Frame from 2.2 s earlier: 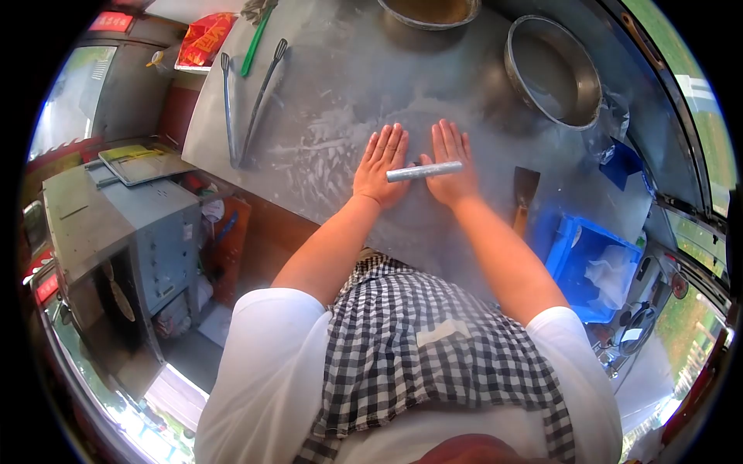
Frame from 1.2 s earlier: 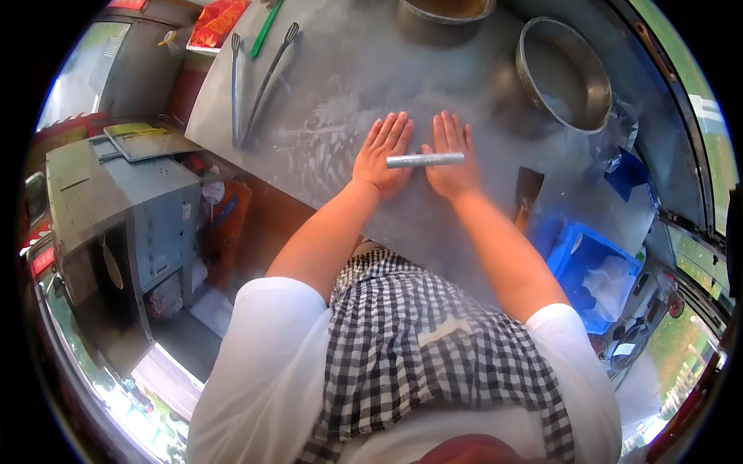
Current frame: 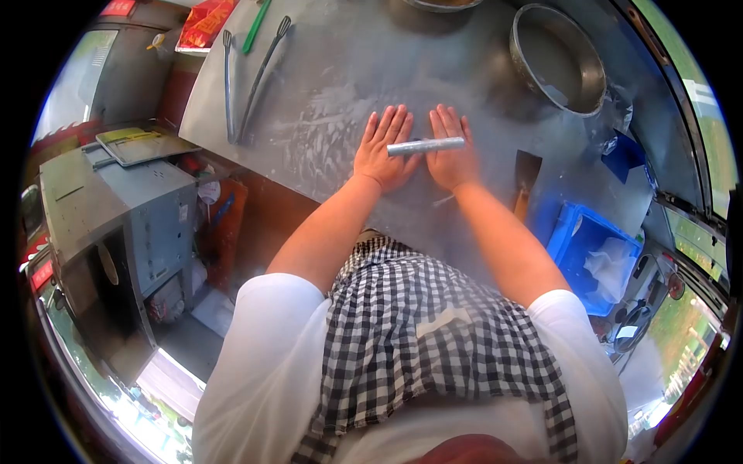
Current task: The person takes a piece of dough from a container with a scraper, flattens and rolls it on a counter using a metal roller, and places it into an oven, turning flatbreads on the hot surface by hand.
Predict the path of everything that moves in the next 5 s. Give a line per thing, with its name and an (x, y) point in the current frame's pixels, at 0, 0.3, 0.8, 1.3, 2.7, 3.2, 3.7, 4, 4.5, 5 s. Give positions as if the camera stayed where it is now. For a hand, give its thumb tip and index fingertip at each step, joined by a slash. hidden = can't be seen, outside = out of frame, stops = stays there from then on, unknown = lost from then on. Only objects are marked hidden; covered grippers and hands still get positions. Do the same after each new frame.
left hand: (416, 152)/(409, 115) (421, 155)/(407, 114) (422, 157)/(409, 115) (427, 161)/(413, 119) (424, 152)/(408, 107) (426, 153)/(408, 107) (426, 158)/(414, 114) (426, 157)/(416, 113) (419, 148)/(416, 120) (436, 151)/(434, 142)
right hand: (430, 141)/(434, 112) (430, 141)/(433, 113) (431, 142)/(434, 113) (433, 141)/(435, 115) (430, 137)/(437, 107) (430, 138)/(439, 109) (430, 139)/(439, 109) (433, 133)/(440, 106) (456, 140)/(464, 117) (507, 169)/(521, 151)

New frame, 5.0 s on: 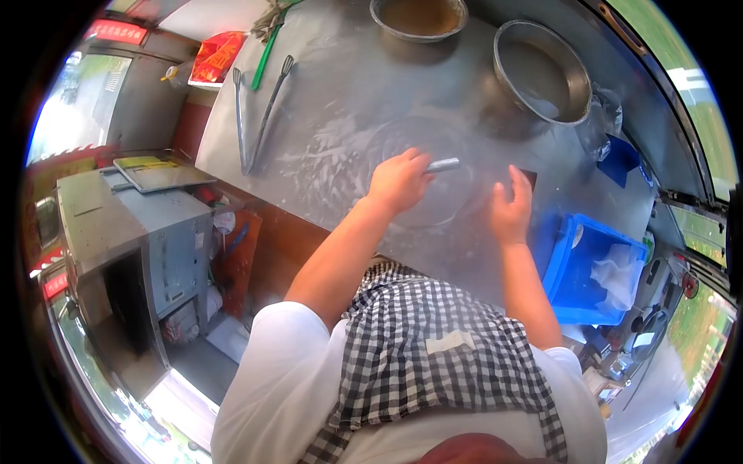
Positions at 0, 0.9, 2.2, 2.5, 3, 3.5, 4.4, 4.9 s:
round metal dough press with T-handle: (423, 169) (313, 124) stops
pale sesame dough round: hidden (415, 175) (412, 175) (405, 175) (364, 219) (312, 267) (153, 324) (124, 337)
left hand: (429, 175)/(428, 166) (308, 110)/(303, 104) (352, 170)/(344, 150) (386, 172)/(385, 164) (376, 197)/(384, 194) (331, 272)/(324, 242) (145, 324)/(139, 319) (119, 333)/(119, 332)
right hand: (499, 186)/(511, 167) (460, 178)/(471, 170) (448, 164)/(446, 168) (420, 168)/(421, 171) (356, 275)/(369, 269) (328, 322)/(323, 296) (195, 338)/(191, 331) (149, 311)/(148, 304)

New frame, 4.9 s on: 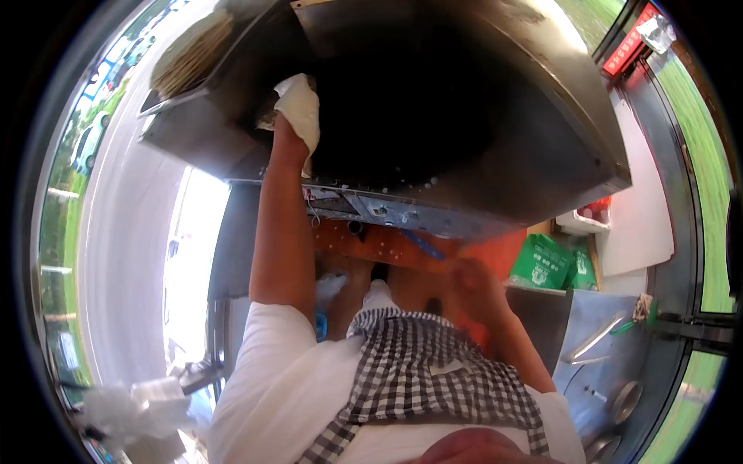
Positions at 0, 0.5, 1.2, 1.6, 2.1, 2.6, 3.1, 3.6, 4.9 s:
pale sesame dough round: (298, 113) (351, 133) (364, 134) (371, 131) (371, 122) (365, 112) (367, 112) (366, 103) (346, 72)
left hand: (309, 104)/(307, 99) (387, 136)/(394, 114) (386, 123)/(375, 95) (365, 119)/(346, 94) (349, 127)/(339, 99) (364, 151)/(360, 112) (341, 131)/(332, 101) (366, 165)/(373, 129) (370, 146)/(376, 112)
right hand: (451, 279)/(453, 264) (395, 230)/(398, 220) (396, 214)/(401, 207) (400, 215)/(404, 206) (402, 216)/(406, 208) (386, 209)/(392, 200) (374, 206)/(381, 200) (364, 201)/(373, 198) (345, 192)/(352, 187)

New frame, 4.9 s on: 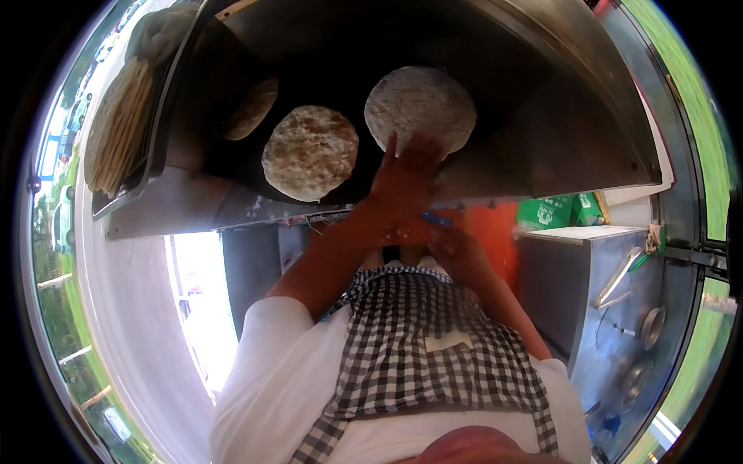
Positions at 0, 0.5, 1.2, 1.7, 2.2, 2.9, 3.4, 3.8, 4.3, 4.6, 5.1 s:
pale sesame dough round: (420, 113) (418, 106) (402, 82) stops
browned round flatbread: (310, 152) (310, 152) (310, 152) (325, 150) (336, 145) (350, 137) (356, 133) stops
browned round flatbread: (251, 109) (251, 109) (251, 109) (251, 109) (251, 109) (251, 109) (251, 109) (251, 109) (243, 154) (248, 152) (265, 163)
left hand: (444, 186)/(441, 143) (458, 174)/(454, 131) (399, 141)/(380, 103) (329, 148)/(307, 121) (361, 164)/(355, 128) (371, 147)/(371, 109) (301, 153)/(282, 125) (300, 180)/(282, 155) (276, 185)/(257, 165) (279, 138)/(261, 118) (318, 163)/(325, 145)
right hand: (434, 246)/(434, 235) (434, 250)/(436, 238) (423, 246)/(426, 233) (430, 244)/(431, 235) (427, 241)/(431, 236) (428, 239)/(429, 226) (429, 235)/(431, 223) (425, 235)/(425, 222) (433, 236)/(429, 223) (416, 242)/(414, 228) (404, 252)/(409, 241)

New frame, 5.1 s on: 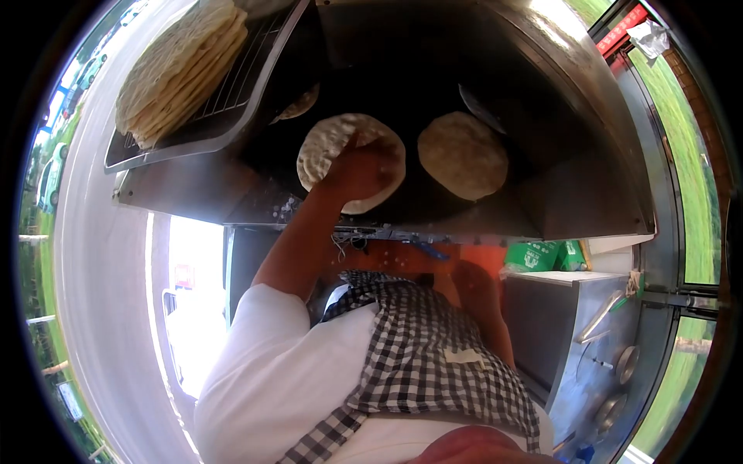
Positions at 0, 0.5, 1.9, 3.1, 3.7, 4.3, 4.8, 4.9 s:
browned round flatbread: (352, 162) (375, 171) (419, 168) (468, 172) (484, 169) (513, 149) stops
browned round flatbread: (297, 104) (297, 104) (297, 104) (297, 104) (297, 104) (323, 145) (368, 166) (367, 166)
left hand: (388, 177)/(396, 162) (381, 180)/(361, 139) (376, 142)/(370, 121) (448, 192)/(461, 174) (450, 165)/(448, 139) (352, 145)/(341, 125) (361, 156)/(355, 140) (360, 160)/(341, 135)
right hand: (456, 273)/(458, 265) (451, 264)/(452, 252) (460, 267)/(459, 253) (470, 267)/(469, 256) (468, 266)/(467, 256) (467, 261)/(463, 247) stops

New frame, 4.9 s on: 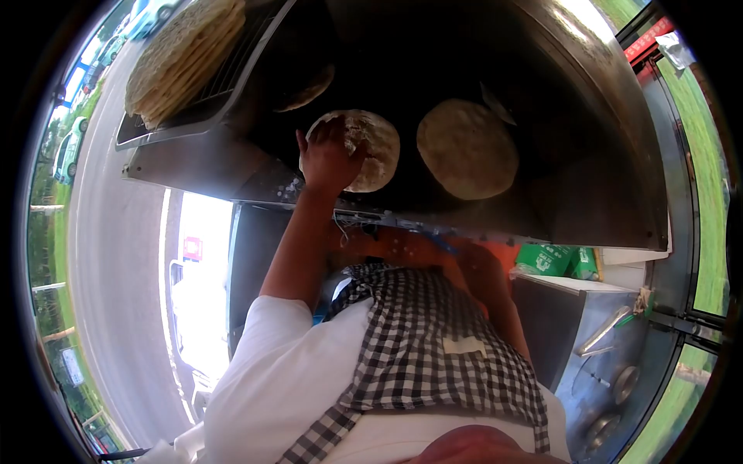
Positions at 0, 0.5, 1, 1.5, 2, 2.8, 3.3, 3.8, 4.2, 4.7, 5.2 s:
browned round flatbread: (352, 151) (385, 160) (397, 161) (408, 164) (425, 162) stops
browned round flatbread: (306, 89) (306, 89) (306, 89) (306, 89) (306, 89) (309, 114) (337, 158) (337, 161) (356, 161) (361, 164) (375, 167)
left hand: (360, 145)/(343, 120) (375, 149)/(365, 111) (381, 163)/(380, 130) (389, 147)/(387, 125) (335, 142)/(333, 136) (319, 142)/(314, 144) (308, 146)/(304, 138) (348, 150)/(335, 135) (334, 141)/(325, 134) (329, 131)/(329, 128) (344, 203)/(346, 191)
right hand: (459, 256)/(461, 245) (459, 257)/(461, 247) (461, 261)/(462, 253) (458, 263)/(461, 255) (460, 262)/(462, 253) (462, 263)/(464, 253) (461, 266)/(463, 258) (450, 267)/(451, 258) (458, 270)/(462, 261) stops

